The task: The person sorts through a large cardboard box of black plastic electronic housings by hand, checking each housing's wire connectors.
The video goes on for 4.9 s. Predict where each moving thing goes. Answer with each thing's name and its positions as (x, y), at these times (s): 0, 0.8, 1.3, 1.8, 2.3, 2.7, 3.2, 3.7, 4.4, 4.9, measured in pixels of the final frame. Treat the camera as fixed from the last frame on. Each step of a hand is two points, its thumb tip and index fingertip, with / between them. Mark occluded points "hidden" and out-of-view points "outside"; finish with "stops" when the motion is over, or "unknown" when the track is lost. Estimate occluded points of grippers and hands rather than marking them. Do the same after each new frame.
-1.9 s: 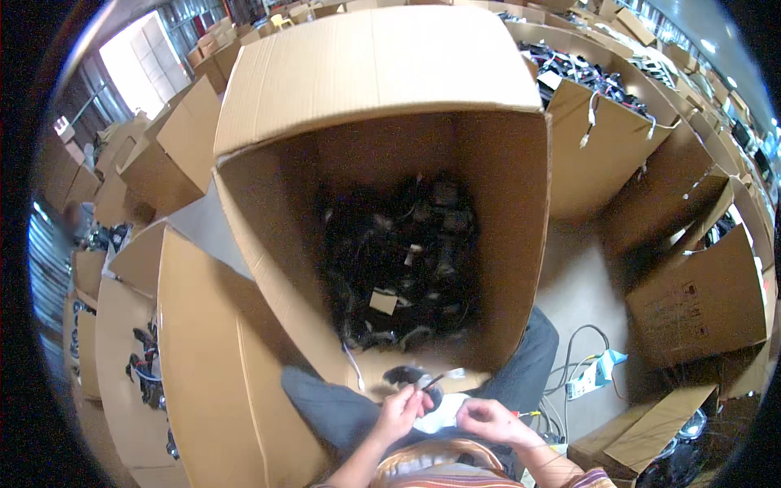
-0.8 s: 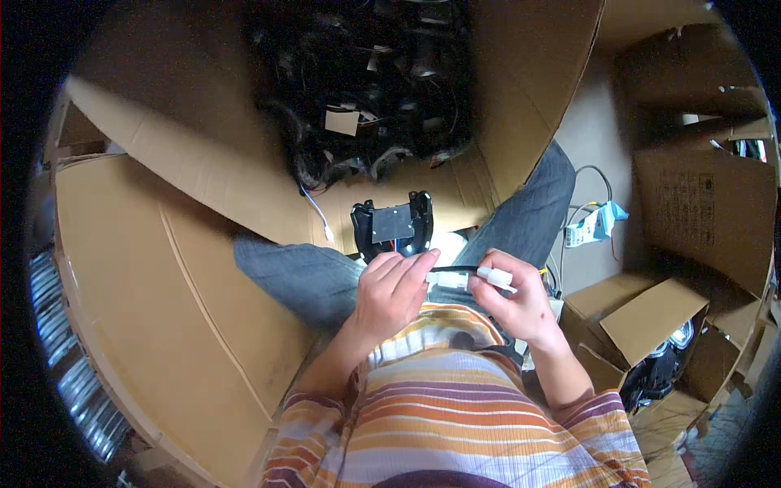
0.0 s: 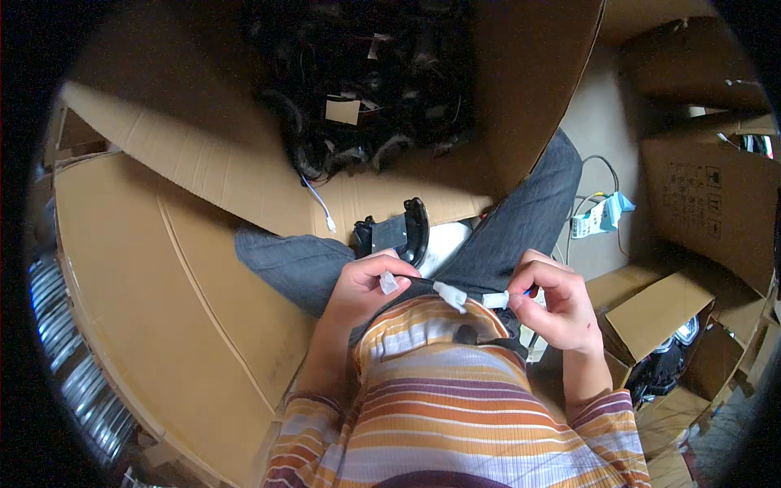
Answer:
black plastic lamp housing with wires: hidden hidden hidden hidden hidden hidden hidden (406, 201) (386, 219) (384, 233)
white test connector with lead: (495, 300) (475, 302) (500, 289) (488, 300) (477, 293) (491, 263) (478, 244) (455, 282) (449, 293) (450, 275)
left hand: (408, 282)/(415, 277) (408, 301)/(406, 300) (397, 310)/(395, 306) unknown
right hand: (511, 301)/(516, 301) (503, 299)/(508, 298) (518, 290)/(519, 289) (508, 303)/(504, 298) (494, 303)/(491, 297) (503, 269)/(500, 270) (489, 252)/(488, 252) (471, 286)/(468, 283) (461, 298)/(460, 298) (470, 281)/(472, 285)

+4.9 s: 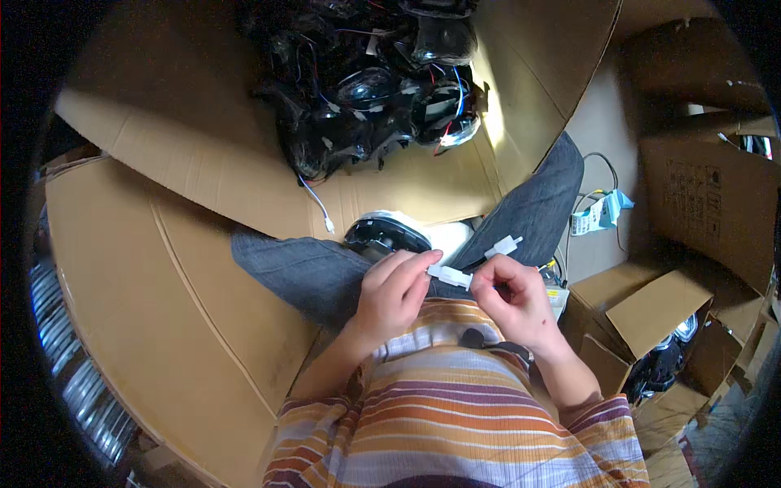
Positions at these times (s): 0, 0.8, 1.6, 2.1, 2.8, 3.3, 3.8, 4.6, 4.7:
black plastic lamp housing with wires: (388, 237) (387, 239) (392, 230) (391, 253) hidden hidden hidden hidden hidden
white test connector with lead: (458, 279) hidden (489, 311) (523, 293) (498, 303) (498, 267) (496, 254) (486, 261) (485, 263)
left hand: (421, 277)/(433, 253) (414, 308)/(422, 297) (417, 312)/(425, 298) (389, 336)/(395, 312) (90, 342)/(70, 318) (327, 75)/(297, 71) (330, 84)/(303, 93) (314, 85)/(318, 91) (323, 94)/(329, 100)

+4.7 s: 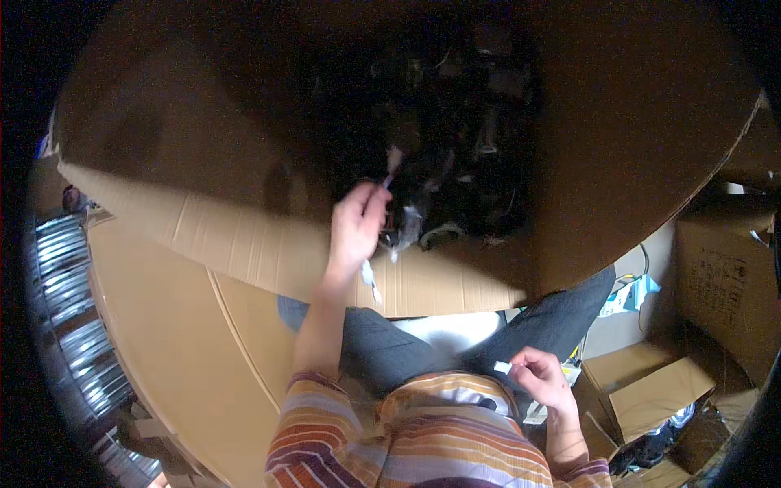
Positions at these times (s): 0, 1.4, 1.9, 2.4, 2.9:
black plastic lamp housing with wires: (404, 217) (451, 269) (459, 267) (440, 338) (424, 326)
white test connector with lead: (503, 367) (494, 386) (494, 390) (485, 401) (462, 401)
left hand: (379, 194)/(384, 199) (456, 312)/(442, 293) (460, 268)/(454, 267) (468, 335)/(467, 298) (454, 358)/(456, 327)
right hand: (513, 369)/(510, 371) (505, 388)/(505, 389) (505, 393)/(504, 393) (497, 404)/(498, 403) (474, 407)/(474, 406)

